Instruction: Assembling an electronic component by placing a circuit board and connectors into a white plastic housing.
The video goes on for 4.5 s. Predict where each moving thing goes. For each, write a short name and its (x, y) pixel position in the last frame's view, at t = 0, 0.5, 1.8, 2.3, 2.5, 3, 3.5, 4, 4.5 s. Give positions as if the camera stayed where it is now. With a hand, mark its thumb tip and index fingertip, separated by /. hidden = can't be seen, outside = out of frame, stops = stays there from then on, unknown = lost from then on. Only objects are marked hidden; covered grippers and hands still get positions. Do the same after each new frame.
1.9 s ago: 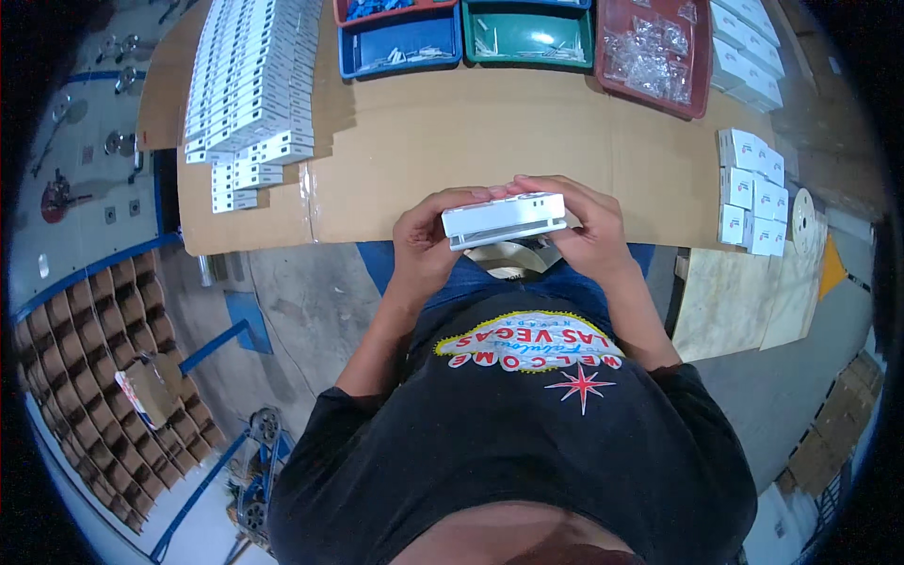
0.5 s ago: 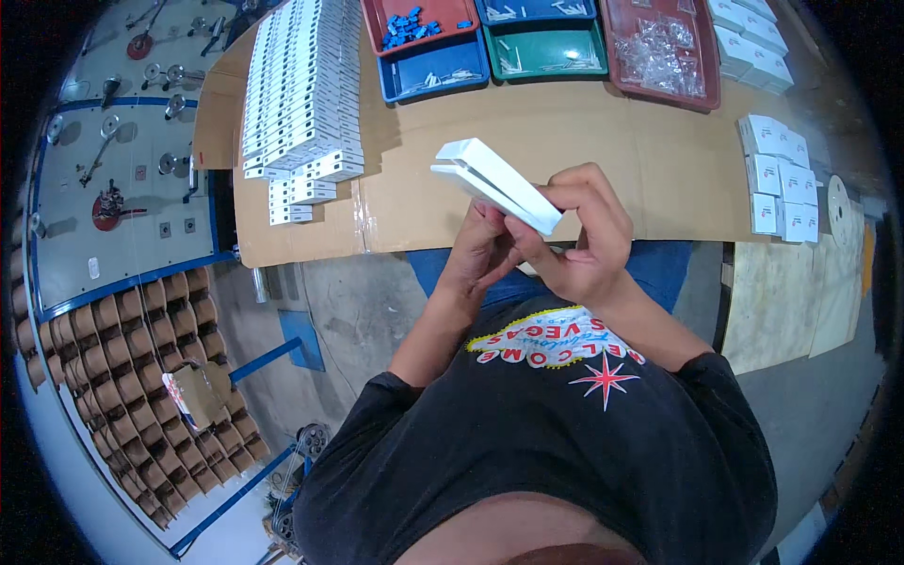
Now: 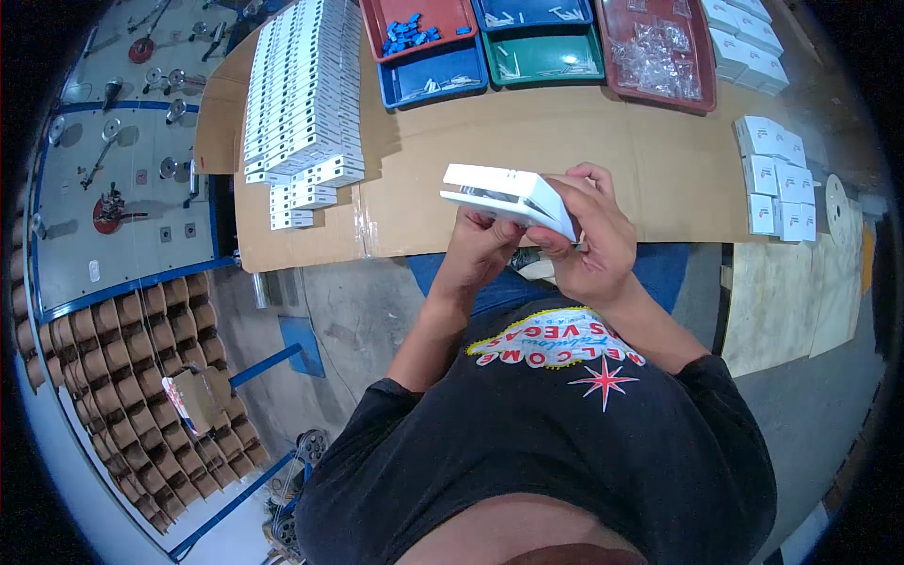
white plastic device housing with cover: (508, 198) (512, 210) (542, 210) (514, 214) (519, 223) (530, 222) (539, 225) (541, 219) (546, 235)
left hand: (508, 228)/(515, 188) (506, 228)/(492, 180) (523, 246)/(520, 203) (524, 251)/(505, 206) (541, 252)/(518, 196) (551, 250)/(533, 193) (546, 260)/(534, 199) (541, 254)/(536, 202) (551, 270)/(546, 211)
right hand: (520, 238)/(535, 181) (550, 231)/(541, 177) (575, 234)/(574, 182) (568, 224)/(564, 179) (571, 220)/(565, 180) (544, 231)/(539, 176) (563, 227)/(552, 186) (568, 225)/(556, 179) (573, 237)/(563, 194)

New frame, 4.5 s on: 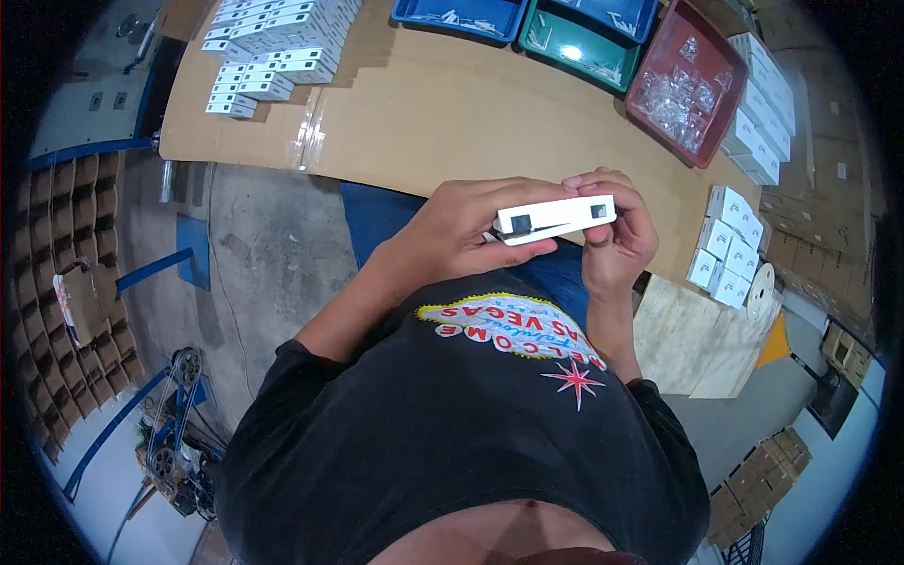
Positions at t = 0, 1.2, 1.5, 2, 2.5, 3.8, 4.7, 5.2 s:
white plastic device housing with cover: (554, 218) (508, 146) (531, 144) (515, 177) (528, 197) (535, 170) (553, 173) (544, 160)
left hand: (542, 254)/(562, 194) (479, 144)/(513, 142) (531, 185)/(516, 134) (510, 223)/(507, 144) (528, 251)/(526, 165) (549, 192)/(539, 131) (535, 185)/(537, 152) (540, 177)/(533, 132)
right hand: (589, 233)/(585, 185) (501, 226)/(541, 138) (534, 188)/(562, 139) (534, 208)/(550, 150) (549, 223)/(560, 171) (563, 157)/(541, 151) (576, 187)/(579, 154) (552, 177)/(561, 143)

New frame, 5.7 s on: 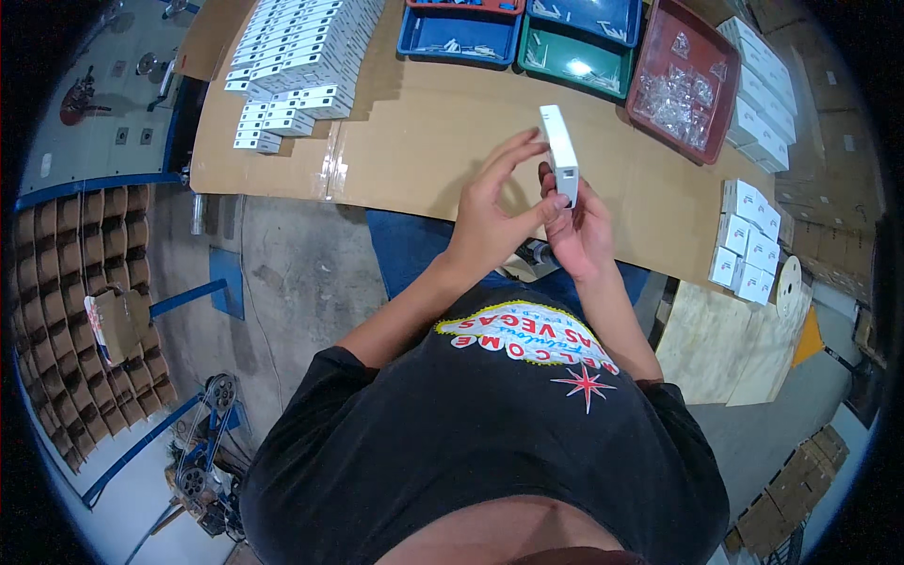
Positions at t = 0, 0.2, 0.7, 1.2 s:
white plastic device housing with cover: (559, 154) (536, 165) (500, 156) (452, 115)
left hand: (560, 210)/(538, 137) (541, 178)/(515, 121) (485, 154)/(474, 136) (439, 160)/(417, 143)
right hand: (582, 173)/(557, 162) (571, 170)/(540, 169) (520, 188)/(525, 154) (470, 128)/(475, 104)

